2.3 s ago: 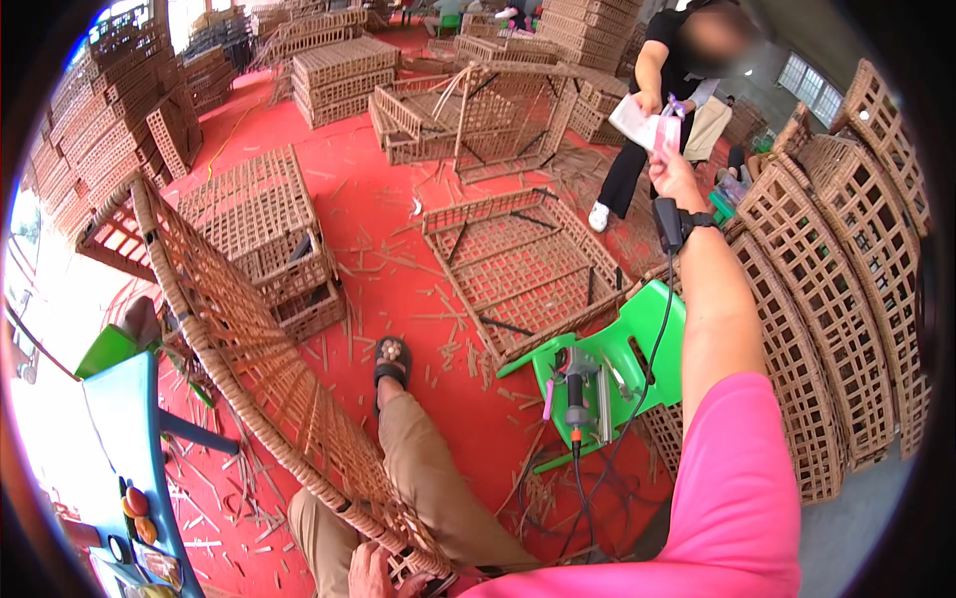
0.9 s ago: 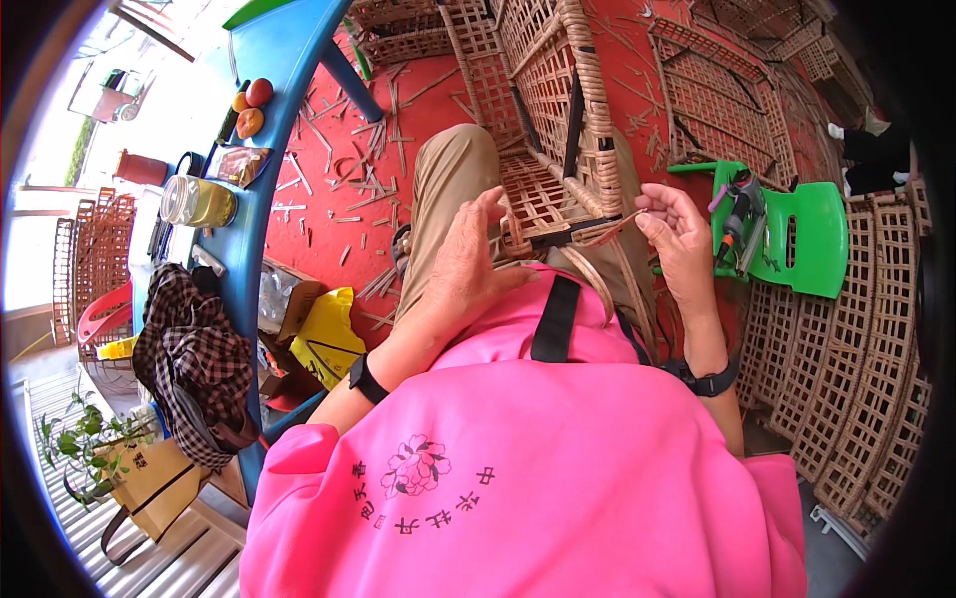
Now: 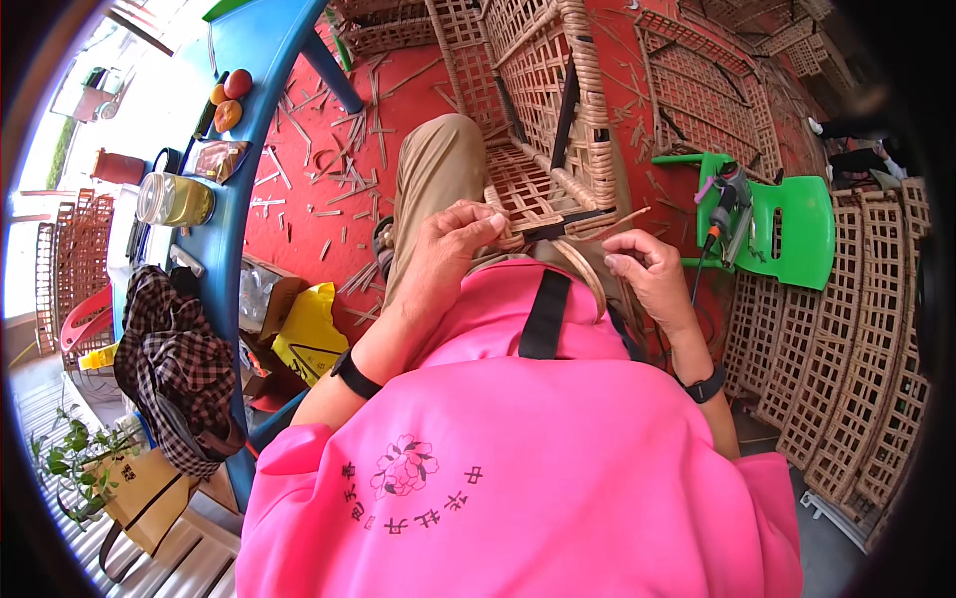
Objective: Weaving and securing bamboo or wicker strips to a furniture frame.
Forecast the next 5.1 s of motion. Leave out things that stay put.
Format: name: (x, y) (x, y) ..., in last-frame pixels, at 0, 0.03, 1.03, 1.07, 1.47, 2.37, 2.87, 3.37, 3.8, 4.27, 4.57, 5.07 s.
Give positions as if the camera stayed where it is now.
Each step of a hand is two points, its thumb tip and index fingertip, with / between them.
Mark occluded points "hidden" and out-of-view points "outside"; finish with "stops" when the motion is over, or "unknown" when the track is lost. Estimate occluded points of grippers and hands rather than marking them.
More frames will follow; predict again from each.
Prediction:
woven wicker furniture frame: (541, 112) (540, 111) (548, 119) (547, 118) (511, 94) (551, 140) (534, 119) (522, 125) stops
slim metal knife tool: (754, 232) (754, 232) (754, 232) (754, 232) (754, 232) (804, 199) (581, 139) (545, 199) (539, 196) (526, 204) (512, 225) (518, 219)
left hand: (497, 221)/(501, 227) (497, 220)/(502, 227) (495, 237)/(494, 244) (495, 236)/(494, 243) (480, 238)/(478, 247) (492, 245)/(492, 246) (509, 270)/(514, 254) (510, 276)/(517, 252) (512, 280)/(520, 249) (512, 277)/(518, 248) (512, 273)/(519, 248) (509, 235)/(513, 246)
right hand: (610, 258)/(606, 249) (611, 260)/(608, 250) (688, 243)/(685, 236) (701, 242)/(701, 235) (755, 251)/(757, 247) (796, 210)/(794, 205) (677, 202)/(662, 146) (628, 212)/(595, 197) (618, 206)/(592, 194) (611, 218)/(574, 201) (587, 269)/(567, 238) (591, 236)/(559, 221)

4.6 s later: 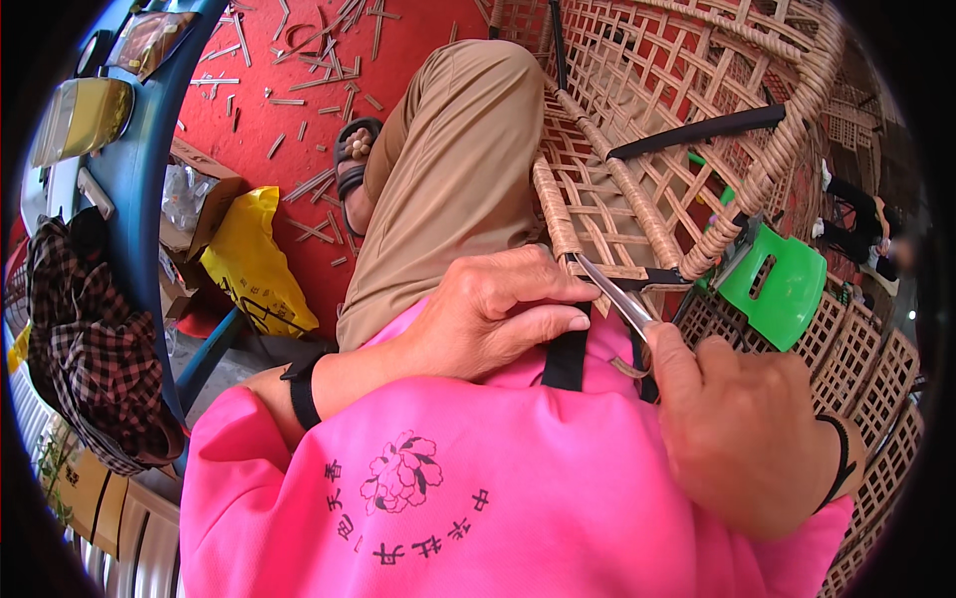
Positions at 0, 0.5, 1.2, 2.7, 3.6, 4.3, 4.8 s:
woven wicker furniture frame: (660, 135) (661, 141) (661, 144) (661, 144) (667, 165) (670, 172) (693, 164)
slim metal knife tool: (627, 306) (642, 308) (651, 295) hidden hidden hidden hidden
left hand: (574, 326)/(590, 293) (584, 273)/(579, 282) (572, 276)/(559, 285) (586, 297)/(546, 258) (552, 247)/(542, 282) (562, 238)/(550, 279) (540, 269)/(576, 224)
right hand: (680, 389)/(672, 339) (700, 355)/(679, 323) (704, 318)/(703, 311) (759, 25)/(755, 8) (779, 101)/(796, 101) (785, 100)/(792, 93) (810, 84)/(809, 70)

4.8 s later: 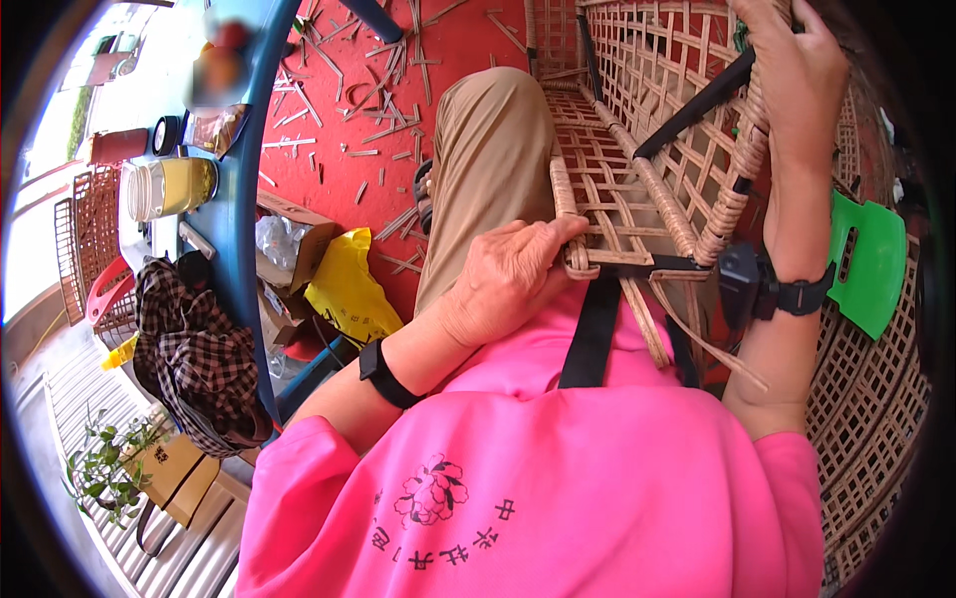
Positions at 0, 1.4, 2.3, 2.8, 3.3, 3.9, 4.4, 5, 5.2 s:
woven wicker furniture frame: (660, 127) (612, 78) (674, 132) (682, 108) (647, 70) stops
gray pneumatic staple gun: (811, 207) (811, 207) (901, 240) (818, 242) (656, 176) (631, 150) (613, 162) (599, 158) (608, 161)
left hand: (566, 269)/(584, 219) (574, 243)/(551, 227) (578, 195)/(585, 219) (604, 197)/(613, 220) (609, 199)/(614, 220) (611, 202)/(616, 223) (614, 202)/(625, 223) (614, 207)/(629, 219) (614, 207)/(629, 215)
right hand: outside (822, 254)/(833, 247) (899, 246)/(897, 238) (820, 408)/(845, 311) (672, 241)/(733, 223) (655, 173)/(711, 187) (626, 205)/(693, 203) (604, 213)/(673, 201) (613, 221)/(683, 211)

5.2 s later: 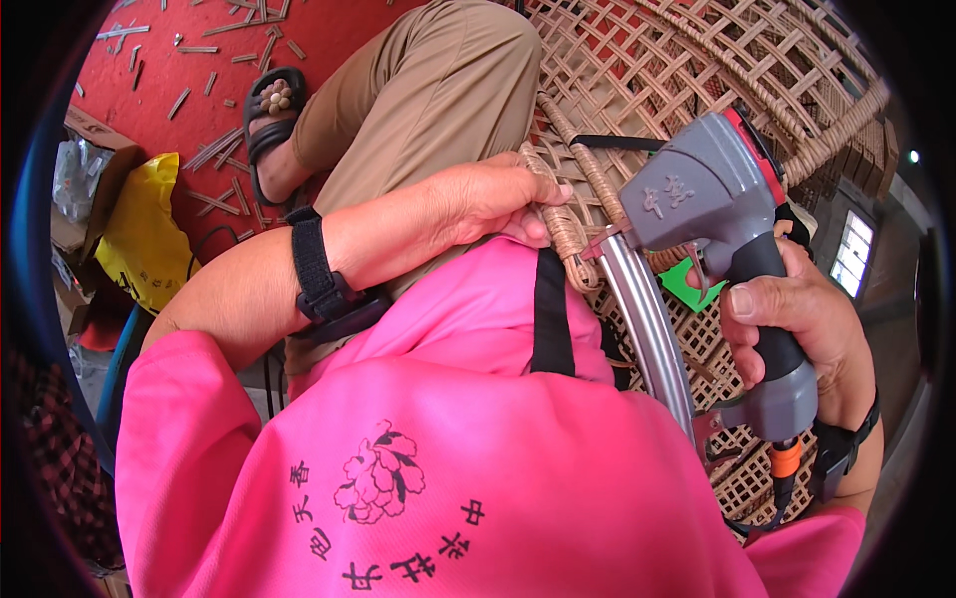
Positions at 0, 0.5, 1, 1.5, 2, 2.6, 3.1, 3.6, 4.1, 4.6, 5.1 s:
woven wicker furniture frame: (665, 97) (669, 126) (665, 156) (665, 162) (661, 158) outside outside outside (689, 20) (682, 143) (690, 209)
gray pneumatic staple gun: (720, 232) (749, 299) (751, 327) (679, 297) (657, 295) (644, 244) (659, 218) (655, 217) (664, 229) stops
left hand: (565, 193)/(569, 202) (567, 189)/(557, 214) (581, 291)/(563, 232) (566, 284)/(562, 244) (566, 293)/(553, 239) (515, 277)/(505, 231) (530, 275)/(517, 221) (543, 269)/(530, 230) (522, 269)/(542, 228) (534, 245)/(579, 215) (543, 320)/(587, 290)
right hand: (730, 294)/(712, 266) (748, 394)/(729, 316) (754, 369)/(738, 312) (683, 302)/(672, 286) (657, 292)/(650, 292) (627, 262)/(650, 248) (646, 221)/(668, 227) (639, 219)/(663, 228) (758, 237)/(754, 165) (702, 168)/(755, 138) (715, 225)/(766, 179)

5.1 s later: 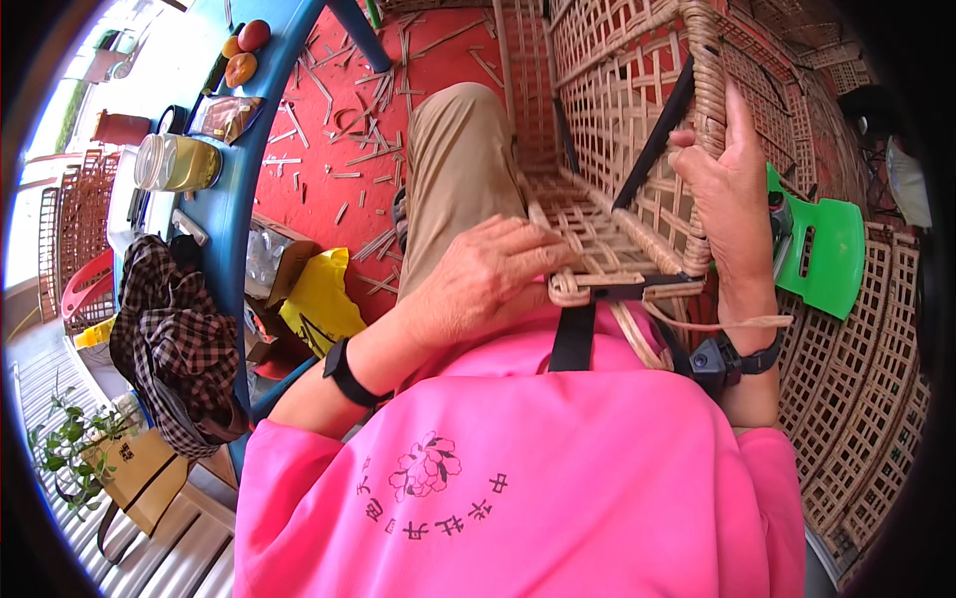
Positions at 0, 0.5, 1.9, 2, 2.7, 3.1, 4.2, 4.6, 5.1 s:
woven wicker furniture frame: (620, 142) (593, 82) (592, 45) (593, 33) (587, 35) (581, 59) (610, 68) stops
tan wicker strip: (710, 324) (710, 324) (693, 55) (687, 76) (709, 66) (743, 73) (702, 101) (693, 95) (717, 80)
left hand: (544, 287)/(572, 252) (562, 221)/(558, 169) (576, 127)/(593, 168) (576, 137)/(591, 174) (578, 135)/(589, 163) (588, 147)/(592, 158) (674, 191)/(673, 182) (685, 161)/(689, 115) (607, 69)/(602, 79)
right hand: (679, 145)/(696, 70) (647, 61)/(662, 25) (732, 73)/(655, 70) (722, 83)/(655, 94) (748, 98)/(703, 126) (805, 121)/(738, 161) (756, 61)/(680, 22) (753, 114)/(652, 46) (731, 123)/(675, 117)

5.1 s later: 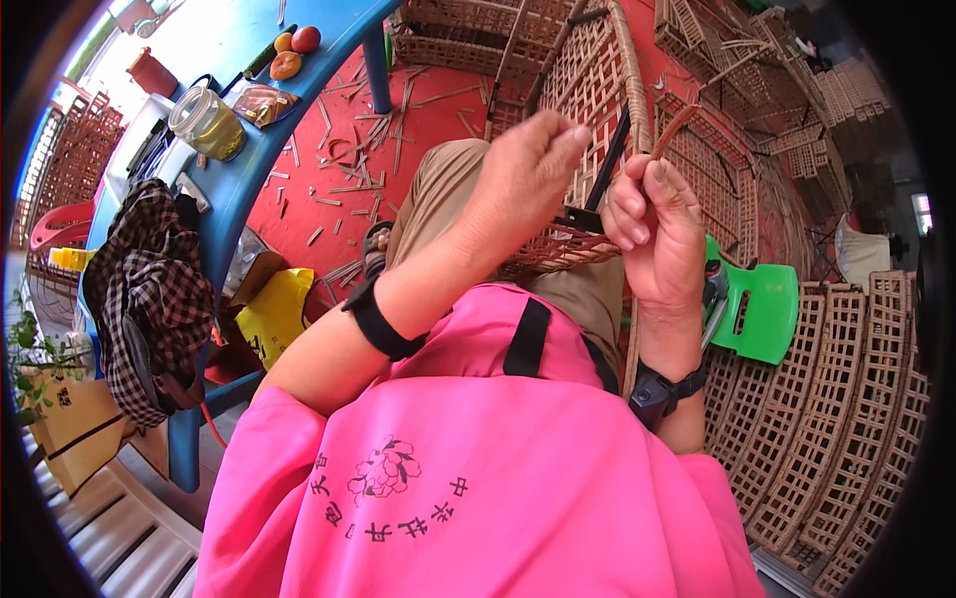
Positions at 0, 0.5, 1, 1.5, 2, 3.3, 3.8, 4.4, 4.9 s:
woven wicker furniture frame: (590, 112) (576, 113) (563, 119) (555, 114) (588, 100) (607, 144) (613, 147) (607, 147) (604, 147)
tan wicker strip: (660, 147) (667, 172) (630, 124) (595, 177) (587, 207) (656, 212) (639, 178) (643, 178) (653, 184)
tan wicker strip: (633, 344) (633, 344) (633, 344) (633, 344) (633, 344) (633, 344) (614, 303) (588, 253) (575, 302)
left hand: (588, 132)/(582, 140) (574, 154)/(575, 166) (569, 163)/(573, 173) (567, 162)/(569, 175) (589, 249)/(586, 192) (587, 243)/(591, 208) (592, 239)/(594, 202) (609, 230)/(603, 214) (611, 220)/(604, 220)
right hand: (662, 166)/(627, 162) (665, 189)/(625, 194) (648, 125)/(612, 130) (601, 87)/(578, 92) (570, 116)/(555, 117) (703, 171)/(673, 155) (603, 269)/(594, 252) (577, 270)/(587, 274) (594, 312)/(585, 281)

